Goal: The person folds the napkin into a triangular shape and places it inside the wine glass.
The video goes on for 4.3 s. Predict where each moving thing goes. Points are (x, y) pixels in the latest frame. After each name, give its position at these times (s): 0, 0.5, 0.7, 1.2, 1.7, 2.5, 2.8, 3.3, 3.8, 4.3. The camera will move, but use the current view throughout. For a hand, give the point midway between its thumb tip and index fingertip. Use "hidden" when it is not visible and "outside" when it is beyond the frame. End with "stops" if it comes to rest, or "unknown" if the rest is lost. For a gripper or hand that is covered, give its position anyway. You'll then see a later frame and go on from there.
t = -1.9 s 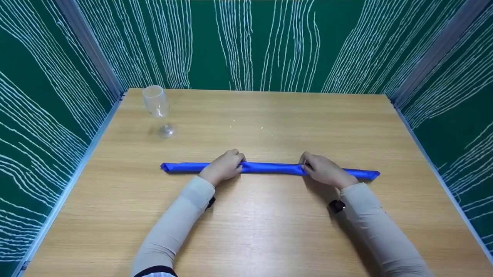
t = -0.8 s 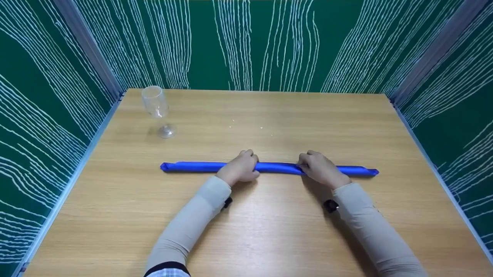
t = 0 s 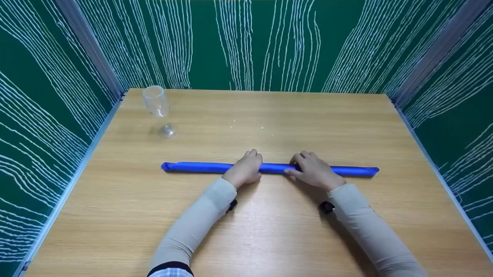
blue satin napkin: (271, 168) (270, 168) (270, 167) (271, 163) (274, 160) (277, 141) (279, 134) (283, 124) (285, 123) (283, 133)
left hand: (269, 165) (269, 166) (269, 165) (273, 162) (279, 163) (284, 144) (288, 136) (291, 124) (290, 112) (296, 116)
right hand: (298, 166) (289, 169) (288, 168) (287, 164) (287, 160) (293, 146) (296, 141) (294, 132) (289, 127) (288, 132)

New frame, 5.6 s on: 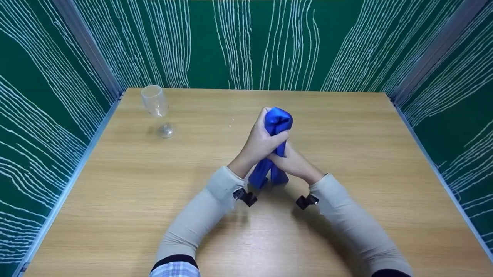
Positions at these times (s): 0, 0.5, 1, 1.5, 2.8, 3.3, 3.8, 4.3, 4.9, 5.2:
blue satin napkin: (279, 127) (286, 132) (308, 121) (316, 121) (347, 126) (347, 127) stops
clear wine glass: (158, 112) (158, 112) (158, 112) (158, 112) (157, 111) (158, 113) (161, 115) (169, 117) (195, 123) (206, 126)
left hand: (294, 120) (288, 117) (243, 120) (196, 124) (169, 117) (176, 118) (179, 120) (186, 121) (210, 130) (222, 132)
right hand: (272, 146) (284, 138) (306, 128) (317, 124) (344, 129) (347, 127) (344, 131) (349, 126) stops

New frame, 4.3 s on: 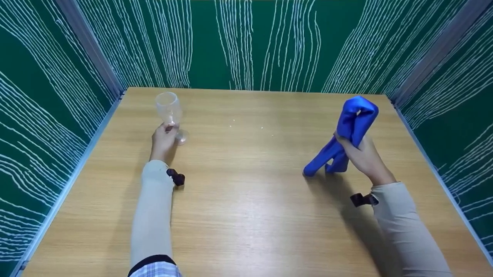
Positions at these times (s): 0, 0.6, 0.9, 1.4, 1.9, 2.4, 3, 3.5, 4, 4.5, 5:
blue satin napkin: (351, 129) (351, 130) (351, 130) (351, 130) (349, 130) (347, 130) (341, 134) (332, 137) (318, 139) (306, 145) (307, 147)
clear wine glass: (171, 118) (196, 125) (208, 127) (236, 135) (257, 144) (268, 146) (270, 154) stops
left hand: (187, 121) (211, 130) (223, 132) (249, 140) (267, 149) (275, 153) (273, 154) (263, 135) (287, 129) (304, 135) (304, 140)
right hand: (349, 128) (349, 128) (350, 128) (348, 130) (346, 130) (344, 132) (341, 137) (338, 139) (327, 143) (313, 142) (314, 146)

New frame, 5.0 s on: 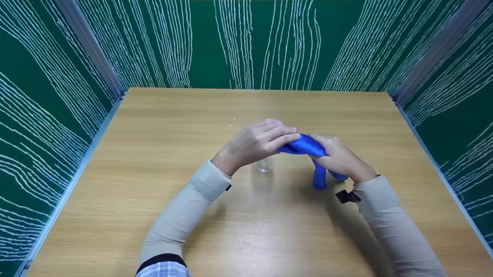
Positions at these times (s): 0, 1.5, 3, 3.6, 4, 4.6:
blue satin napkin: (307, 145) (312, 148) (339, 127) (353, 108) (352, 90) (335, 71)
left hand: (304, 138) (295, 134) (288, 141) (298, 136) (299, 117) (286, 108)
right hand: (314, 144) (293, 169) (326, 129) (335, 108) (329, 95) (306, 85)

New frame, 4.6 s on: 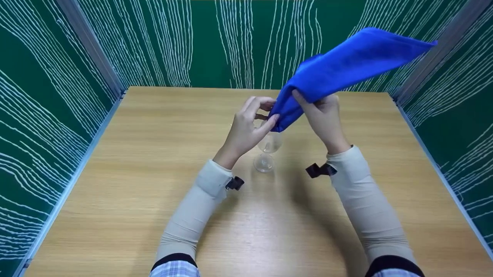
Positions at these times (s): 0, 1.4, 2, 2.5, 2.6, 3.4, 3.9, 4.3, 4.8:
blue satin napkin: (336, 72) (299, 99) (290, 99) (282, 121) (280, 127) (262, 125) stops
left hand: (286, 108) (281, 117) (280, 116) (278, 119) (280, 120) (263, 116) (260, 125) (268, 143) (273, 135)
right hand: (307, 86) (283, 109) (283, 115) unknown

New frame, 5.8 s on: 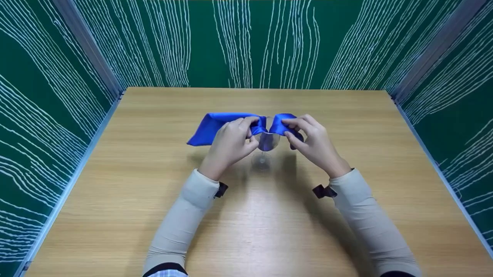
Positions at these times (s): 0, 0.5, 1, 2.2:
left hand: (265, 126) (267, 127) (267, 125) (246, 123)
right hand: (294, 127) (294, 122) (296, 124) (312, 127)

